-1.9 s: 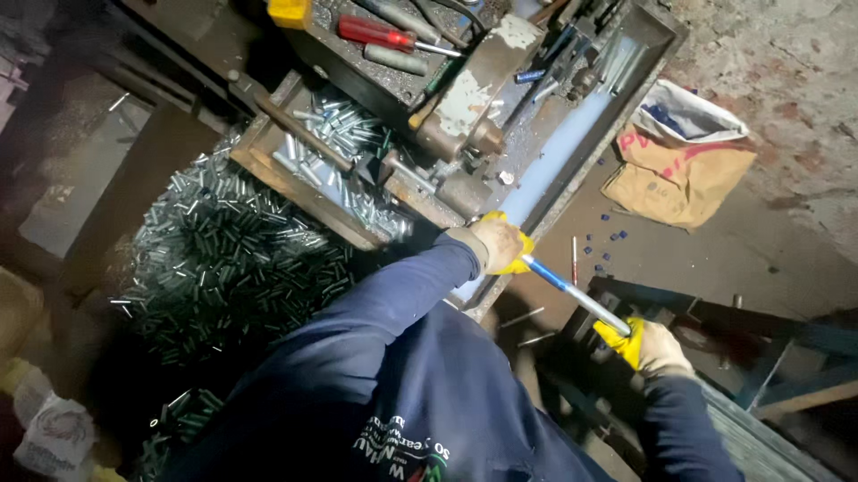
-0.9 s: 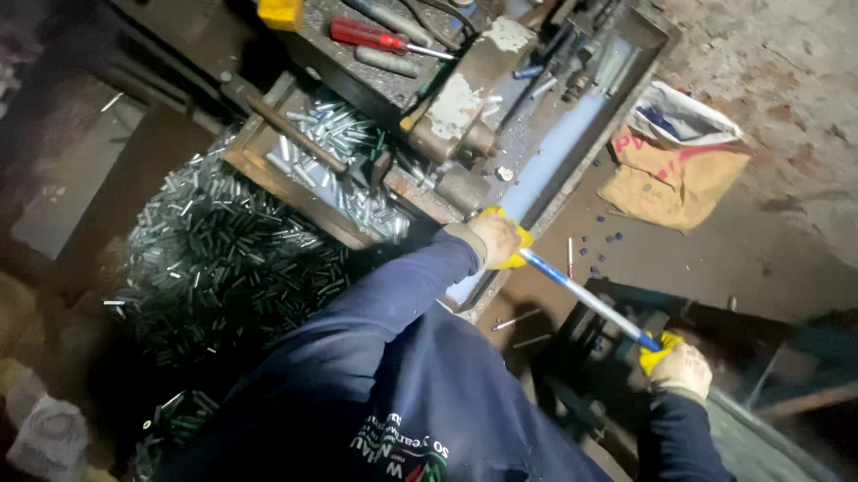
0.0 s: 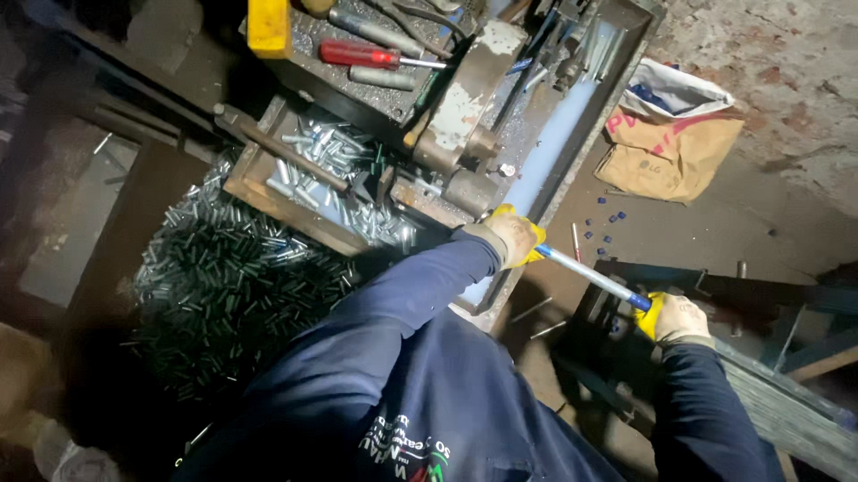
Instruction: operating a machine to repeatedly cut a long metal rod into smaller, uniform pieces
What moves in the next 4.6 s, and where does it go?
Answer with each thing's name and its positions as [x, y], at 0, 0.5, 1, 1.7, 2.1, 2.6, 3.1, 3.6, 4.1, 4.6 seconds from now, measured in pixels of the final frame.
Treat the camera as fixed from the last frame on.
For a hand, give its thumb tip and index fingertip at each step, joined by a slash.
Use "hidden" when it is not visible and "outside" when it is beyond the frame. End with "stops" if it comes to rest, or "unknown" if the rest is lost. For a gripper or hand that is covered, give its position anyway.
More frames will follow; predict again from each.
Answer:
right hand: [641, 317]/[649, 301] [635, 302]/[667, 299] [642, 311]/[649, 311] [658, 313]/[667, 320] [635, 305]/[639, 305] [646, 303]/[649, 299] [632, 305]/[659, 304] [647, 309]/[650, 306] [661, 323]/[671, 300] [635, 308]/[638, 307]

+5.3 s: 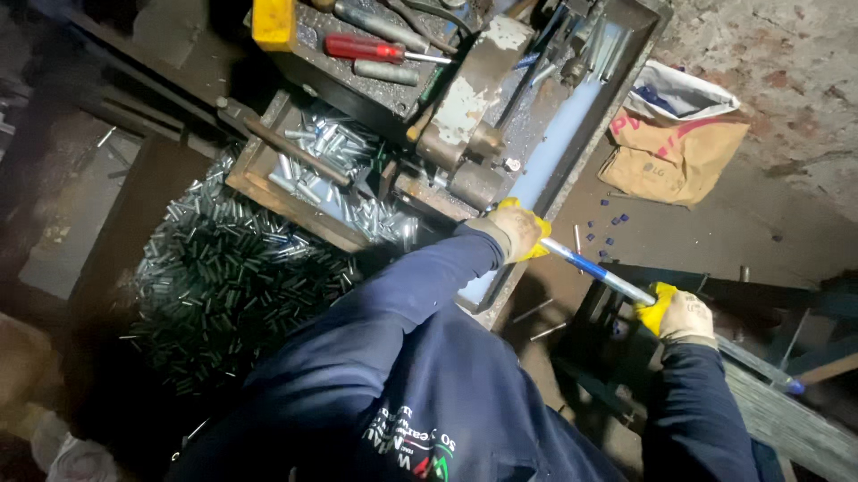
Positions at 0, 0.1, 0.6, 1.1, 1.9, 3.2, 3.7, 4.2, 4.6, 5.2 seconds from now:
long silver metal rod with blue markings: [601, 273] [598, 275] [594, 286] [602, 272] [590, 279] [589, 278] [601, 270] [580, 274] [583, 275] [585, 267]
right hand: [642, 303]/[648, 298] [633, 315]/[653, 298] [626, 319]/[636, 320] [643, 308]/[653, 307] [634, 308]/[639, 311] [637, 314]/[642, 314] [646, 310]/[653, 304] [628, 309]/[634, 306] [637, 313]/[643, 313] [619, 314]/[648, 303]

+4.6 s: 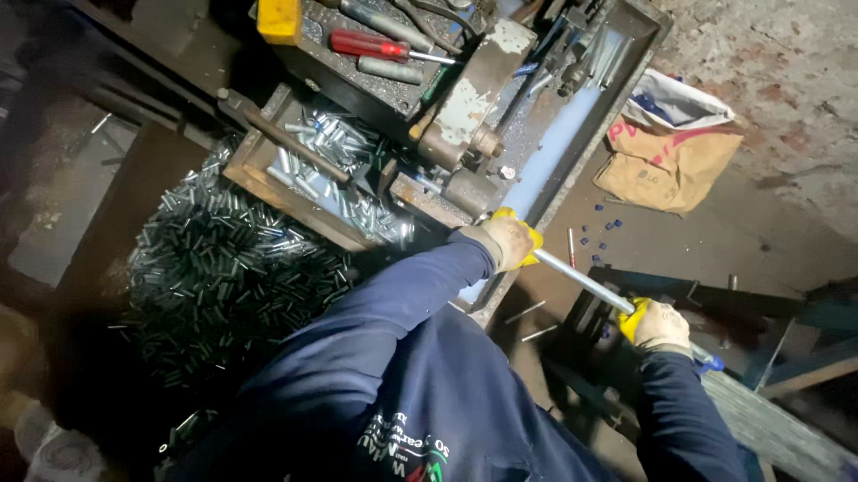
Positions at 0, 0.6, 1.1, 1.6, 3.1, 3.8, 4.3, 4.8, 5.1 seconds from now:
long silver metal rod with blue markings: [576, 276] [578, 268] [571, 271] [580, 265] [572, 265] [569, 270] [571, 259] [561, 272] [562, 267]
right hand: [628, 315]/[633, 315] [610, 315]/[639, 305] [617, 316]/[626, 315] [630, 312]/[639, 310] [623, 316]/[639, 299] [627, 311]/[633, 310] [633, 308]/[641, 301] [611, 306]/[616, 309] [623, 308]/[627, 307]

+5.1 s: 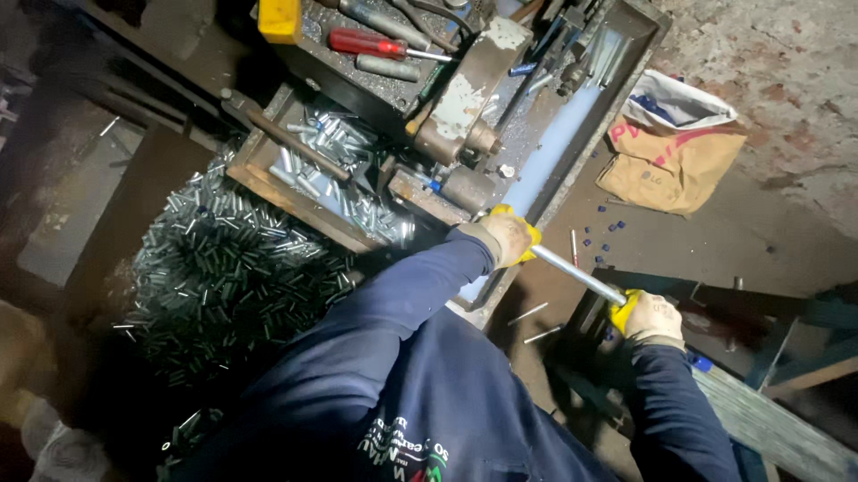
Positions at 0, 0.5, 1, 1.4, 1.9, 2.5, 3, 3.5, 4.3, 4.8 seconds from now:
long silver metal rod with blue markings: [563, 265] [567, 258] [560, 269] [564, 258] [557, 260] [557, 257] [554, 251] [549, 259] [547, 250] [539, 258]
right hand: [624, 306]/[628, 306] [621, 296]/[631, 294] [609, 316]/[620, 321] [616, 313]/[623, 308] [620, 299]/[629, 298] [597, 288]/[598, 285] [593, 289]/[602, 281] [577, 293]/[587, 297] [588, 285]/[600, 284] [581, 291]/[589, 291]

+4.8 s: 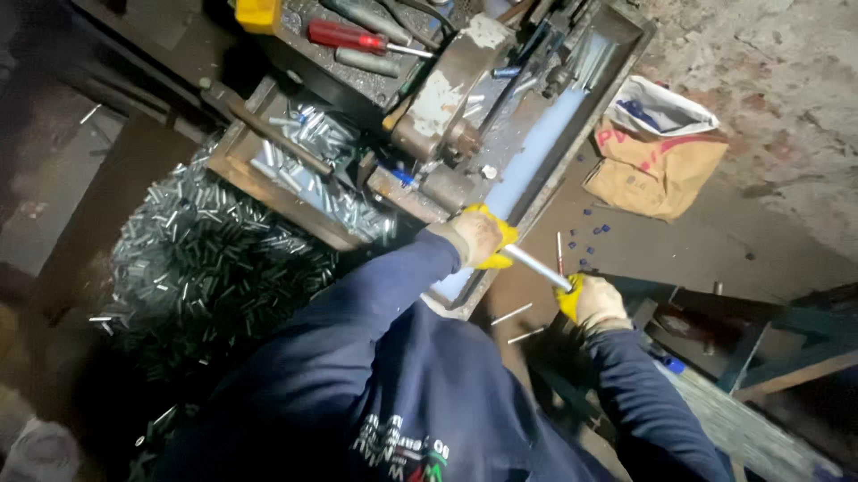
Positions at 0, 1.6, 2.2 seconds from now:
right hand: [560, 290]/[569, 290] [554, 290]/[559, 285] [537, 268]/[544, 269]

